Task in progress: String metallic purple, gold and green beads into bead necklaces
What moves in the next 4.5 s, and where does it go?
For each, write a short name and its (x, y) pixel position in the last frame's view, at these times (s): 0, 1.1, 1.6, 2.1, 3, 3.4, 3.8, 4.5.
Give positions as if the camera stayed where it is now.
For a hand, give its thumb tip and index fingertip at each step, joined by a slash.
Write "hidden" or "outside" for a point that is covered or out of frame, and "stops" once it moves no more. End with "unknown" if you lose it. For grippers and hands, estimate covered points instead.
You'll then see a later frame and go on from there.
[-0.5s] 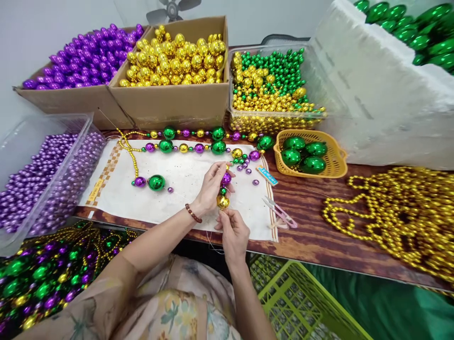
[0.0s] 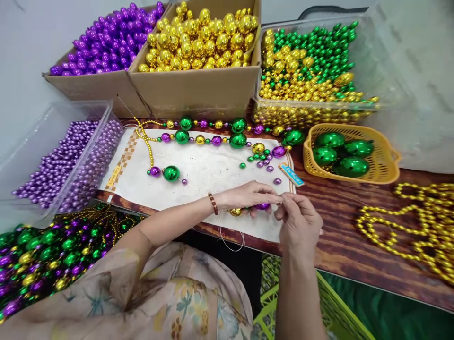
long beading needle with thread: (279, 196) (434, 230) hidden hidden (373, 233) (315, 198) (296, 192) (251, 198)
group of threaded gold, green and purple beads: (250, 209) hidden (206, 186) (211, 190) (204, 190) (199, 191) stops
large green bead: (325, 156) (325, 156) (325, 156) (325, 156) (341, 174) (290, 204) (275, 193) (264, 152)
left hand: (288, 202)/(278, 208) (226, 190)/(221, 191) (203, 187)/(205, 186) (217, 191)/(220, 182) (344, 181)/(355, 151) (284, 216)/(308, 194) (273, 205)/(291, 185) (262, 151)/(264, 139)
right hand: (289, 194)/(290, 197) (377, 230)/(377, 239) unknown

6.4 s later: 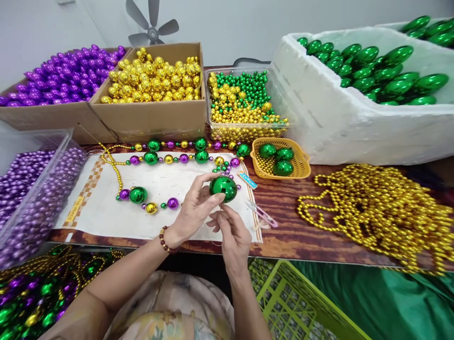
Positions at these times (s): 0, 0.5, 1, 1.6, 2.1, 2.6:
long beading needle with thread: (221, 205) (237, 194) (236, 195) (229, 198) (220, 199) (219, 197)
large green bead: (223, 189) (237, 205) (236, 206) (232, 212) (226, 216) (224, 212)
left hand: (224, 196)/(220, 177) (210, 180)/(212, 179) (221, 175)/(221, 175) (217, 171)/(221, 169) (209, 171)/(214, 168) (214, 173)/(218, 174)
right hand: (220, 214)/(216, 205) (237, 219)/(235, 223) (238, 219)/(234, 224) (237, 227)/(234, 233) (233, 232)/(230, 238) (230, 227)/(227, 233)

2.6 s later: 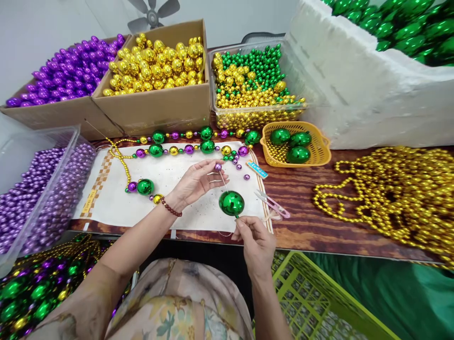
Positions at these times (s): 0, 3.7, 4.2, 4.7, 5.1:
long beading needle with thread: (226, 188) hidden hidden (287, 220) (258, 201)
large green bead: (231, 203) (203, 204) stops
small light purple bead: (218, 167) (217, 212) stops
medium gold bead: hidden hidden hidden (197, 55) (227, 173)
left hand: (219, 162)/(224, 163) (215, 171)/(213, 166) (198, 66)/(191, 61) (201, 62)/(199, 48) (230, 179)/(231, 167)

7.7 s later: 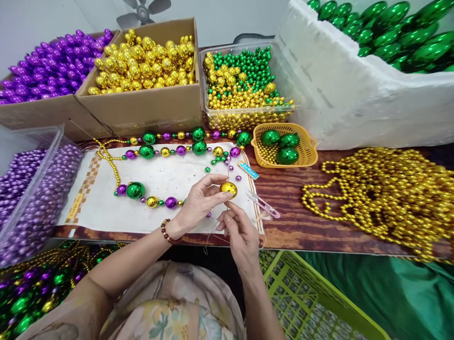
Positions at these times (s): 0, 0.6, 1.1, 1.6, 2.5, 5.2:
long beading needle with thread: (228, 179) (232, 186) (225, 193) (223, 194) (225, 194) (240, 179)
medium gold bead: (228, 190) (235, 200) (230, 208) (230, 210) (232, 210) (243, 195)
small green bead: (207, 170) (208, 168) (213, 168) (213, 168) (215, 170) (242, 187)
left hand: (233, 197)/(229, 183) (207, 173)/(211, 172) (215, 164)/(218, 164) (215, 163)/(221, 165) (218, 166)/(222, 167) (137, 99)/(137, 91)
right hand: (225, 213)/(221, 203) (235, 212)/(233, 213) (236, 223)/(231, 225) (235, 225)/(231, 227) (237, 225)/(232, 227) (240, 205)/(244, 210)

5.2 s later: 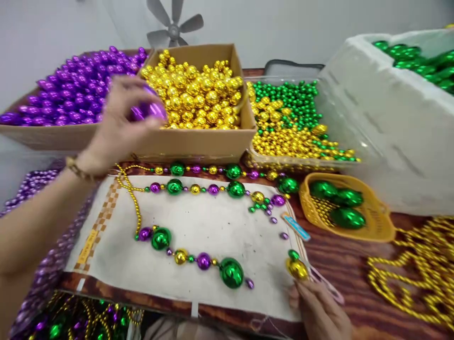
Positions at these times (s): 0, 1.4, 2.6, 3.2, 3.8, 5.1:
long beading needle with thread: (290, 244) (283, 278) (279, 276) (273, 273) (285, 288) (363, 324)
medium gold bead: (297, 269) (309, 332) (303, 339) (293, 331) (298, 330) outside
small green bead: (293, 255) (292, 298) (289, 309) (281, 301) (289, 303) outside
medium purple bead: (155, 111) (282, 276) (298, 288) (298, 281) outside outside
medium purple bead: (138, 113) (217, 217) stops
medium purple bead: (148, 94) (230, 208) stops
left hand: (189, 150)/(188, 137) (282, 268)/(279, 255) (298, 292)/(302, 268) (295, 280)/(295, 257) outside/(331, 305) outside
right hand: (300, 290)/(298, 291) outside outside outside outside (391, 331)/(370, 311)

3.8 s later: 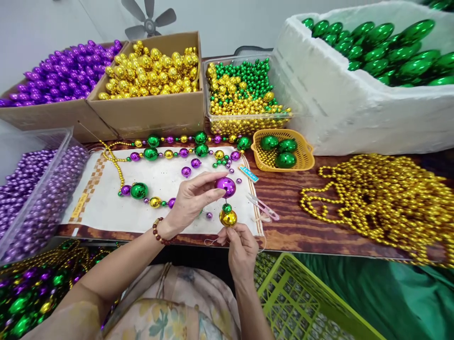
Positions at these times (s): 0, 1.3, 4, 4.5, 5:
long beading needle with thread: (226, 200) (270, 208) (385, 271) (330, 248) (273, 233)
medium gold bead: (228, 217) (239, 227) (218, 203) stops
small green bead: (227, 208) (249, 221) (225, 199) stops
medium purple bead: (226, 187) (263, 215) (235, 201) stops
left hand: (226, 193)/(226, 174) (277, 211)/(276, 217) (240, 154)/(240, 153) (228, 117)/(230, 118) (250, 149)/(255, 149)
right hand: (229, 227)/(225, 232) (281, 203)/(277, 202) (435, 272)/(439, 274) (354, 247)/(363, 244) (288, 242)/(286, 234)

